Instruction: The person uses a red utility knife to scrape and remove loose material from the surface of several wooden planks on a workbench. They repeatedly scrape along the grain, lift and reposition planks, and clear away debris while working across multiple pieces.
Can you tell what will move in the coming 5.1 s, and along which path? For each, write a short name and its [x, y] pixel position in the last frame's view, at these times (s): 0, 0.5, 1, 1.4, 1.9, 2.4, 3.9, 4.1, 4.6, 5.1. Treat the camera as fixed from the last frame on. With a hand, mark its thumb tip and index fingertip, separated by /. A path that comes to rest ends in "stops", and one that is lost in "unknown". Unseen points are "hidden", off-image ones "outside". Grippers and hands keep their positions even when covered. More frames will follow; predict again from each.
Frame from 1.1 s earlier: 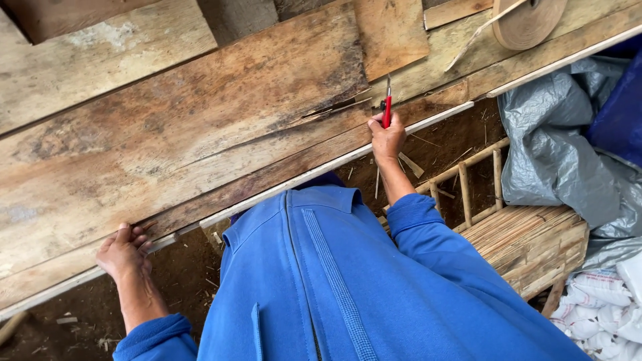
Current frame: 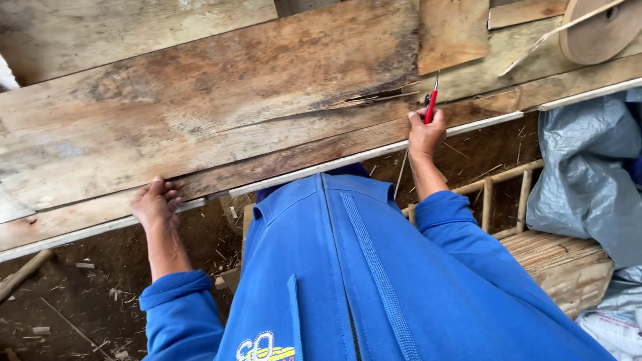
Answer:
red utility knife: [431, 103] [433, 101] [421, 104] [425, 107] [424, 108] [425, 107] [456, 81] [459, 79] [459, 85] [464, 85]
long stained, split wood veneer sheet: [209, 105] [216, 103] [216, 103] [226, 107] [225, 111] [219, 109] [213, 102] [213, 102] [213, 102] [221, 110]
left hand: [160, 177]/[160, 182] [165, 174]/[167, 182] [163, 178]/[171, 176] [161, 177]/[163, 179] [158, 179]/[159, 181] [158, 176]/[166, 181] [234, 116]/[191, 103] [235, 116]/[191, 103] [291, 66]/[267, 17] [295, 69]/[278, 34]
right hand: [412, 112]/[421, 111] [411, 110]/[423, 110] [405, 107]/[422, 106] [409, 115]/[418, 115] [408, 115]/[417, 116] [408, 115]/[417, 115] [432, 79]/[440, 80] [433, 79]/[441, 80] [437, 80]/[443, 81] [441, 82]/[446, 84]

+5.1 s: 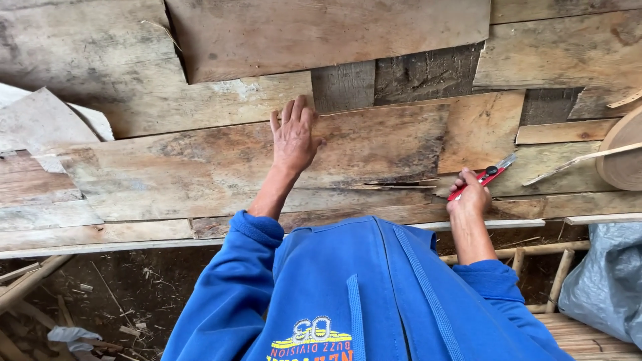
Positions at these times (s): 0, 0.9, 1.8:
long stained, split wood veneer sheet: [256, 166] [286, 193] [264, 174]
left hand: [322, 146]/[313, 118] [322, 184]/[328, 184] [329, 144]/[321, 128]

